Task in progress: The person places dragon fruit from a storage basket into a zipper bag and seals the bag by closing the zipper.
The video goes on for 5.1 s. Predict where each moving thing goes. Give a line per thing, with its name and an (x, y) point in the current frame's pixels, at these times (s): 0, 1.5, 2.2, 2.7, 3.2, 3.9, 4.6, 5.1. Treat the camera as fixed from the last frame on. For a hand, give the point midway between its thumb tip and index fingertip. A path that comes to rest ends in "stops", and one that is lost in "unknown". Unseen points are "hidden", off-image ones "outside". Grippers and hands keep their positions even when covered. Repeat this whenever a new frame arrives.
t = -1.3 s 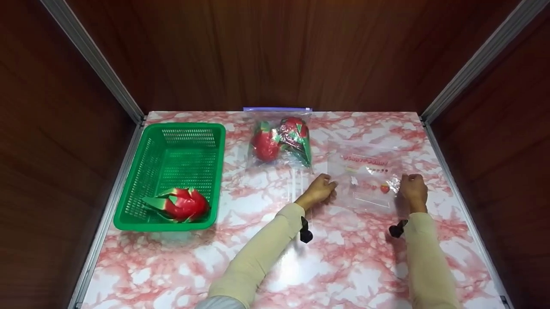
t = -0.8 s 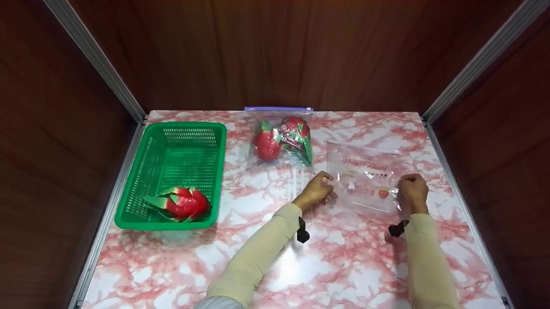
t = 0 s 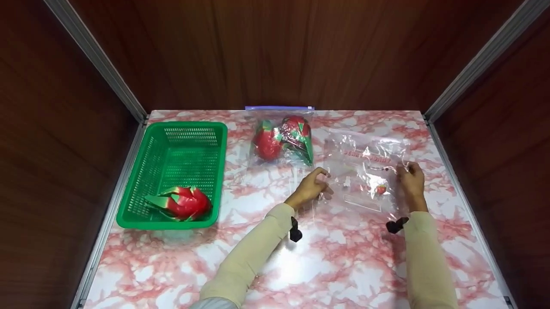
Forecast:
clear zipper bag with pink strip: (363, 175) (338, 176) (329, 170) (315, 168) (304, 167) (302, 171) (306, 175) (305, 175)
left hand: (332, 178) (299, 142) (299, 141) (295, 143) (285, 144) (286, 149) (289, 149) (282, 152)
right hand: (403, 163) (370, 147) (357, 137) (341, 131) (335, 126) (297, 143) (292, 152) (292, 156)

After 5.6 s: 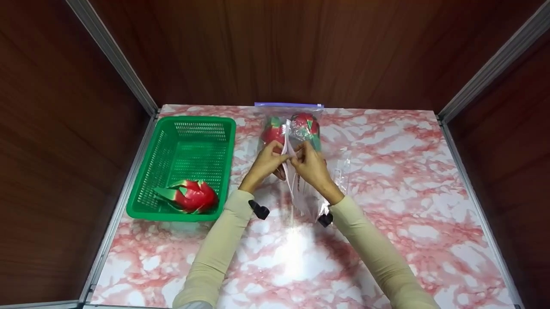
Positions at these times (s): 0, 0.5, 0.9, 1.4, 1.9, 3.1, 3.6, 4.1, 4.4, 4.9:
left hand: (292, 152) (282, 150) (281, 151) (269, 150) (276, 151) (256, 139) (235, 139) (217, 148) (207, 152) (198, 161)
right hand: (298, 152) (312, 146) (316, 149) (329, 143) (317, 146) (320, 140) (323, 139) stops

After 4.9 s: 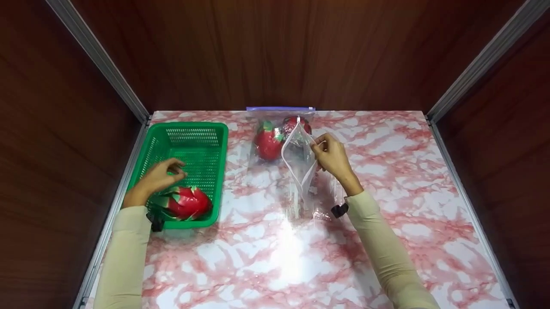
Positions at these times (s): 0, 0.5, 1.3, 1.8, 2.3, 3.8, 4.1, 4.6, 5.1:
red dragon fruit: (187, 203) (187, 203) (187, 204) (186, 200) (186, 203) (187, 198) (189, 194) (191, 192) (192, 190)
left hand: (191, 167) (189, 177) (196, 190) (195, 186) (192, 182) (193, 193) (193, 188) (194, 183) (197, 182)

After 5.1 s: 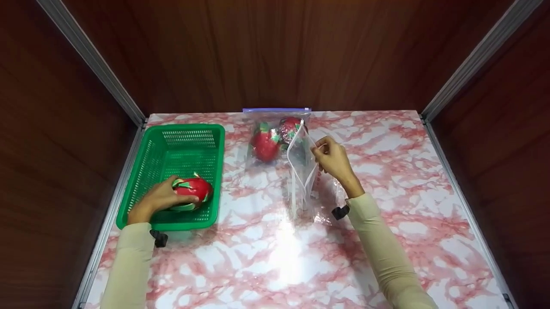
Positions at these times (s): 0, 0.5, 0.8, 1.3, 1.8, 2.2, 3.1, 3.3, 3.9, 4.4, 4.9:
red dragon fruit: (190, 191) (192, 186) (190, 182) (188, 174) (185, 167) (186, 160) (192, 151) (195, 149) (204, 145) (213, 142) (222, 139)
left hand: (194, 184) (198, 179) (196, 174) (195, 168) (192, 162) (192, 155) (198, 146) (200, 144) (209, 140) (217, 137) (227, 134)
right hand: (317, 145) (317, 146) (317, 146) (315, 146) (315, 146) (314, 146) (314, 147) (313, 147) (309, 148) (307, 149) (304, 150)

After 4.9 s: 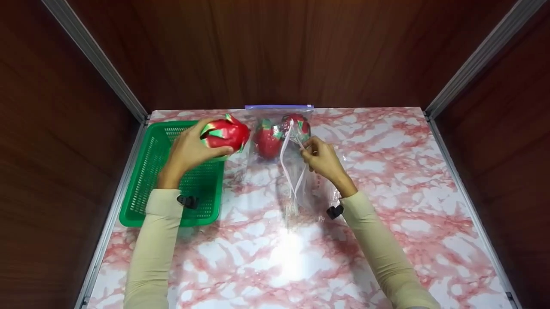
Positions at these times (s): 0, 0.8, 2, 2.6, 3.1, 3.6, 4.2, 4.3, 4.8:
clear zipper bag with pink strip: (309, 173) (307, 173) (306, 173) (306, 173) (307, 173) (308, 172) (312, 170) (314, 169) (321, 167)
red dragon fruit: (224, 136) (239, 134) (260, 137) (268, 141) (273, 144) (273, 146) (275, 149) stops
left hand: (229, 131) (244, 128) (265, 130) (273, 136) (278, 139) (278, 141) (281, 144) (282, 145) (286, 148)

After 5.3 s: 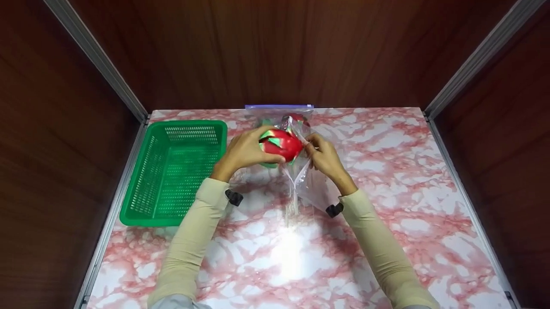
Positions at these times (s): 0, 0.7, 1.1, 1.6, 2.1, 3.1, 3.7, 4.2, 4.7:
clear zipper bag with pink strip: (315, 169) (319, 168) (328, 166) (331, 163) (332, 160) (327, 163) (320, 166) (313, 170) (311, 171)
red dragon fruit: (280, 146) (286, 152) (287, 157) (287, 161) (289, 164) (293, 168) (297, 172) (300, 178) (300, 180)
left hand: (285, 140) (291, 145) (295, 152) (297, 157) (300, 157) (298, 160) (301, 162) (299, 165) (292, 168)
right hand: (308, 141) (311, 141) (308, 139) (304, 141) (300, 143) (296, 147) (295, 150) stops

